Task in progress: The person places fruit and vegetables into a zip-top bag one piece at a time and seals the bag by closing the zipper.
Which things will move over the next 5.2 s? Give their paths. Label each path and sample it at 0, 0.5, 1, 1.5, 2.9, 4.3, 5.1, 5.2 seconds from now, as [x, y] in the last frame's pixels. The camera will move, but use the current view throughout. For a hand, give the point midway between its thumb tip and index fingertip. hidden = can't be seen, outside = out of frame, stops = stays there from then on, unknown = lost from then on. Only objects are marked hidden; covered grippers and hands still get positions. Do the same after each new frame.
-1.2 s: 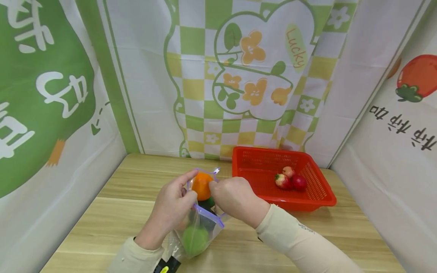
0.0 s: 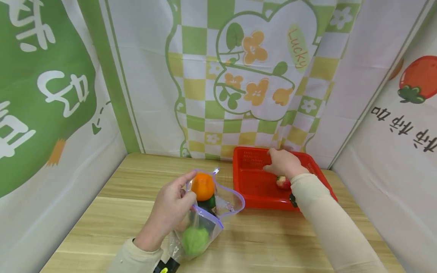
strawberry with pale top and green leaves: [283, 183] [283, 183] [280, 180] [278, 180] [273, 179] [239, 164] [219, 195] [219, 195]
right hand: [259, 162] [269, 171] [270, 179] [269, 182] [262, 175] [230, 164] [210, 195] [210, 196]

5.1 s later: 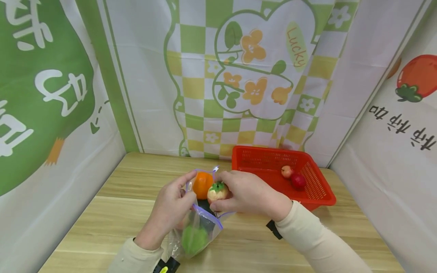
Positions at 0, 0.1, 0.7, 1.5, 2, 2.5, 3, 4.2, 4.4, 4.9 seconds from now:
strawberry with pale top and green leaves: [218, 193] [218, 193] [217, 201] [219, 215] stops
right hand: [209, 193] [209, 195] [209, 198] [212, 187] [233, 166] [254, 158] [273, 168] [289, 186] unknown

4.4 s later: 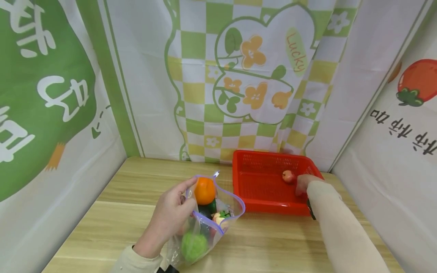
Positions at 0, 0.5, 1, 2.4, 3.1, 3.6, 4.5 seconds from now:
dark red apple: hidden hidden hidden [267, 177] [249, 178] [234, 188] [221, 198]

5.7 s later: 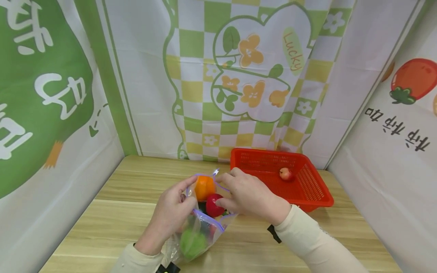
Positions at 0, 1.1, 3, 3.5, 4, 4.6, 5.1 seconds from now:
right hand: [211, 190] [259, 153] unknown

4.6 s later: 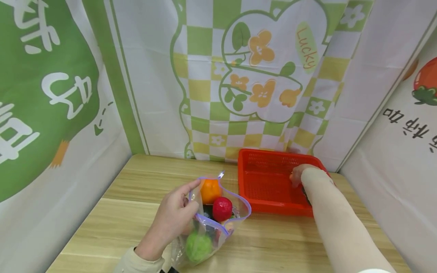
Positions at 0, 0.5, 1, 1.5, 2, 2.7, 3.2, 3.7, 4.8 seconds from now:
red and yellow peach: [292, 177] [292, 182] [291, 187] [291, 193] [291, 194] [294, 194] [291, 183] [279, 168] [239, 185]

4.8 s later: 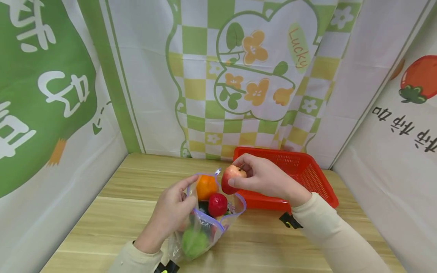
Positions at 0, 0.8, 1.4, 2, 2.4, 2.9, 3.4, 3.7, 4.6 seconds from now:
red and yellow peach: [233, 179] [207, 223] [203, 240] stops
left hand: [191, 185] [192, 185] [191, 185] [192, 185] [194, 185] [200, 181] [200, 167] [209, 163] [212, 175]
right hand: [226, 175] [206, 195] [212, 201] [210, 225] [210, 224] [209, 226] [206, 228] [205, 229] [212, 229]

